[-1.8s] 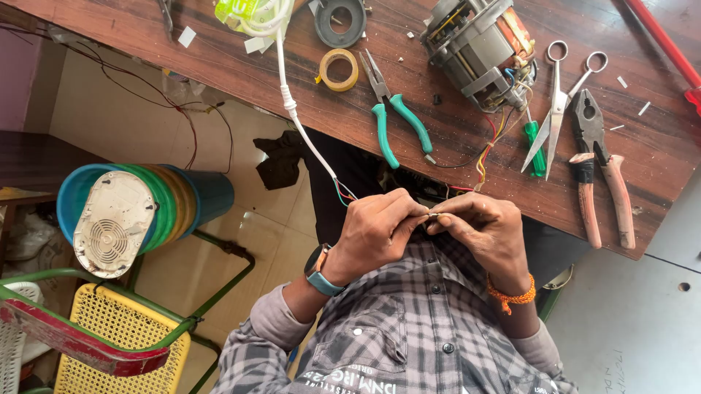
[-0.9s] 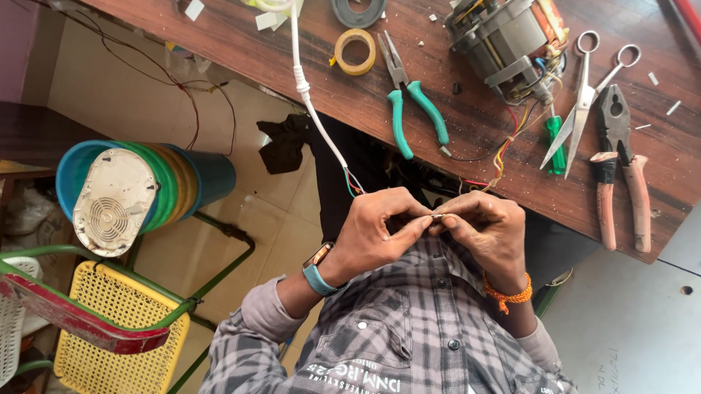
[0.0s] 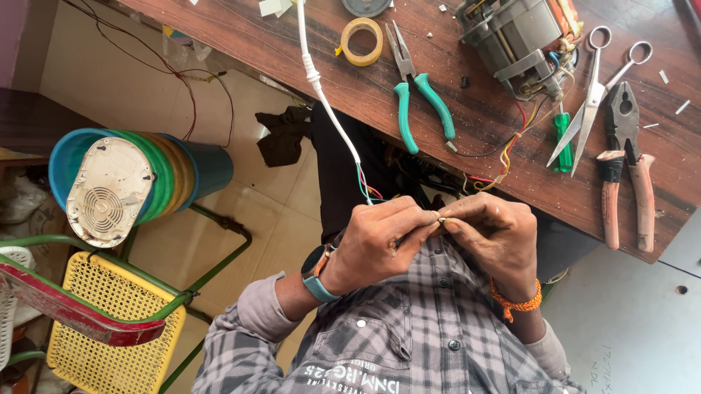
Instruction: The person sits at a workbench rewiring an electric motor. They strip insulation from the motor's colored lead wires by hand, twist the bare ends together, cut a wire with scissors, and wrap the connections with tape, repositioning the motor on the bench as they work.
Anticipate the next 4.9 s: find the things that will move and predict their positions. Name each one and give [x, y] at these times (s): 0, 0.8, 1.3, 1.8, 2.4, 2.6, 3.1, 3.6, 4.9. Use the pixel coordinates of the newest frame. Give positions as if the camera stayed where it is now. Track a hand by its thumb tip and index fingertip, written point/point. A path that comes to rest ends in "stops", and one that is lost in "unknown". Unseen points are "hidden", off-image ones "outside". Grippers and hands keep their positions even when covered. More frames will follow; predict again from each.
pink-handled combination pliers: [625, 155] [625, 155] [625, 155] [625, 155] [625, 155] [625, 155] [625, 155] [618, 162] [439, 203]
left hand: [434, 226]/[435, 217] [444, 201]/[442, 191] [436, 201]/[440, 186] [431, 206]/[433, 196] [438, 200]/[435, 195] [448, 196]/[448, 188] [437, 186]/[442, 178] [418, 163]/[425, 157] [417, 172]/[417, 167]
right hand: [444, 220]/[448, 214] [453, 198]/[449, 194] [453, 190]/[447, 192] [444, 206]/[451, 200] [448, 197]/[451, 190] [461, 185]/[458, 183] [456, 178]/[452, 176] [573, 206]/[644, 166] [420, 215]/[436, 186]

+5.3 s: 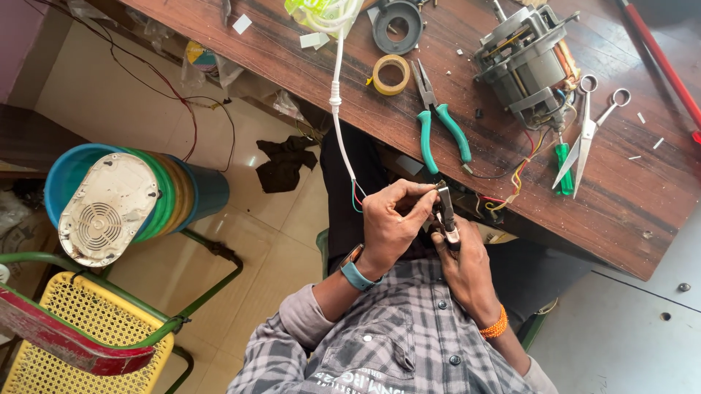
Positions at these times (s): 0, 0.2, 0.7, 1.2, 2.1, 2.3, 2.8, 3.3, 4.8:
left hand: [433, 192]/[433, 187] [432, 193]/[433, 187] [438, 194]/[439, 188] [443, 189]/[443, 185] [452, 193]/[449, 185] [453, 194]/[451, 185] [437, 189]/[440, 184] [437, 189]/[430, 183] [443, 197]/[444, 178]
right hand: [433, 235]/[443, 211] [435, 234]/[445, 209] [445, 231]/[450, 216] [437, 231]/[446, 217] [434, 236]/[439, 221] [433, 235]/[435, 218] [426, 232]/[426, 218] [425, 232]/[431, 205] [428, 232]/[427, 226]

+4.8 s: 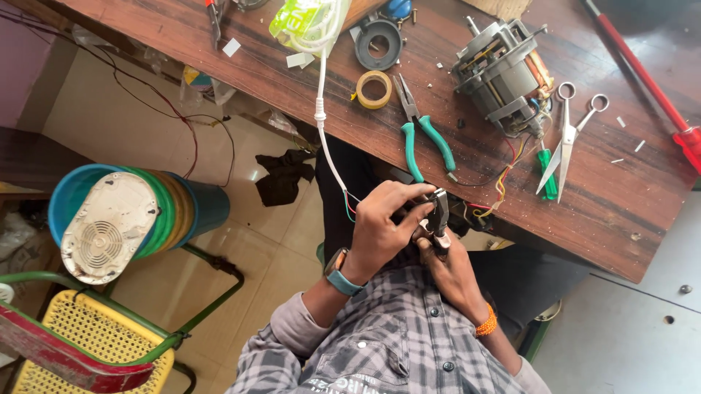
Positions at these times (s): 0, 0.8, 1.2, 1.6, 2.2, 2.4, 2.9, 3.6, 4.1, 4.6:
pink-handled combination pliers: [440, 232] [416, 238] [414, 236] [416, 237] [414, 244] [416, 246] [410, 244] [413, 243] [415, 244] [407, 236]
left hand: [429, 206]/[428, 187] [379, 207]/[386, 199] [374, 208]/[382, 195] [377, 205]/[385, 196] [385, 218]/[391, 206] [382, 215]/[380, 209] [387, 220]/[382, 216] [388, 218]/[381, 215] [390, 218]/[385, 215] [395, 218]/[388, 203]
right hand: [419, 241]/[419, 235] [407, 252]/[412, 217] [406, 250]/[408, 225] [406, 250]/[409, 240] [400, 251]/[406, 240] [404, 256]/[405, 232] [399, 256]/[397, 229] [401, 256]/[405, 242] [403, 259]/[405, 244] [400, 244]/[406, 235]

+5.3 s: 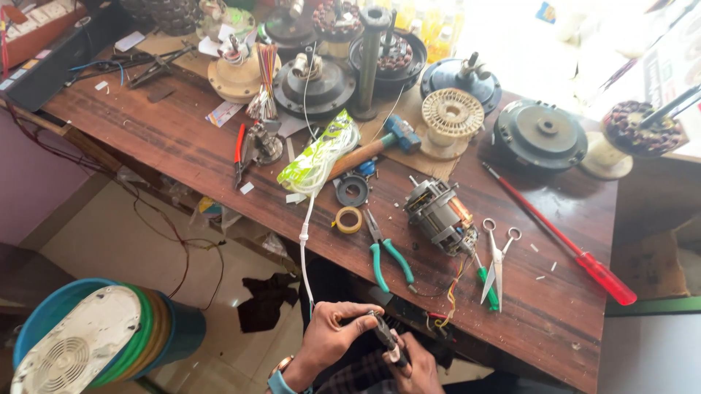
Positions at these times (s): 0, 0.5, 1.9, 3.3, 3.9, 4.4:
white power cord with colored wire ends: [303, 235] [305, 234] [300, 235] [289, 237] stops
left hand: [373, 320]/[378, 310] [380, 303]/[384, 296] [316, 314]/[319, 310] [296, 295]/[299, 293] [288, 297]/[300, 290] [318, 302]/[332, 299]
right hand: [382, 351]/[393, 340] [368, 322]/[373, 307] [488, 349]/[487, 320] [394, 372]/[391, 370] [360, 358]/[347, 345] [364, 362]/[360, 338]

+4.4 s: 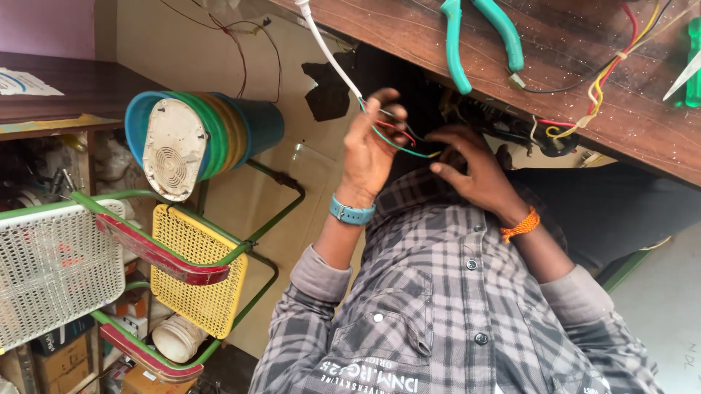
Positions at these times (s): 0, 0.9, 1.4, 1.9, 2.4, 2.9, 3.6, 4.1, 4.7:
white power cord with colored wire ends: [303, 5] [303, 4] outside outside outside outside outside [378, 1] outside
left hand: [370, 104]/[390, 96] [395, 135]/[404, 122] [453, 154]/[451, 162] [381, 114]/[387, 102] [435, 157]/[440, 144] [476, 155]/[495, 130] outside outside [566, 51]/[575, 13]
right hand: [434, 168]/[431, 142] [459, 170]/[455, 143] [454, 153]/[448, 128] [448, 129]/[437, 117] [473, 195]/[463, 174] [541, 211]/[549, 194] [558, 204]/[564, 186] [552, 210]/[557, 201] [589, 186]/[574, 177]

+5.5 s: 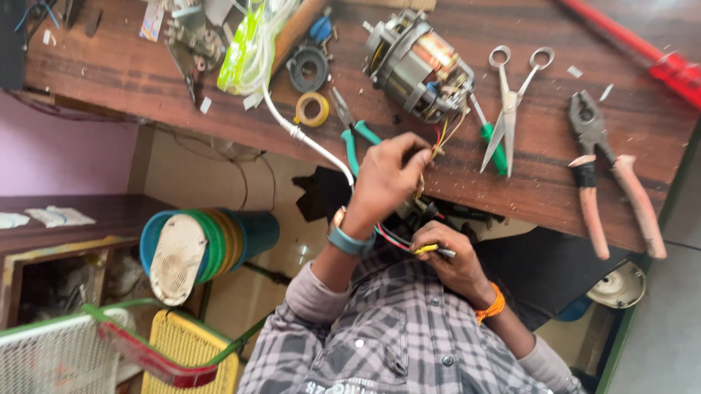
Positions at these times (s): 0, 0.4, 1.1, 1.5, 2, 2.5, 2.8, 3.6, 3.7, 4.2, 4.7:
white power cord with colored wire ends: [294, 130] [294, 131] [297, 133] [297, 132] [298, 131] [305, 125] [292, 118] [308, 130] [306, 129] [325, 141] [307, 130]
electric motor with lead wires: [417, 67] [417, 67] [417, 67] [417, 67] [417, 67] [417, 67] [429, 63] [422, 84] [430, 81] [430, 80] [449, 53]
left hand: [428, 154]/[427, 153] [406, 173]/[421, 158] [376, 181]/[376, 170] [391, 175]/[389, 159] [401, 183]/[398, 177] [399, 124]/[420, 71] [414, 103]/[465, 51] [395, 99]/[437, 82] [401, 99]/[442, 83] [401, 118]/[450, 56] [425, 64]/[484, 27]
right hand: [415, 253]/[417, 247] [407, 262]/[406, 253] [425, 253]/[425, 247] [452, 243]/[445, 235] [466, 237]/[458, 230] [462, 219]/[453, 216] [472, 233]/[464, 228] [462, 263]/[454, 252] [462, 262]/[454, 252] [458, 244]/[450, 237] [450, 254]/[442, 246]

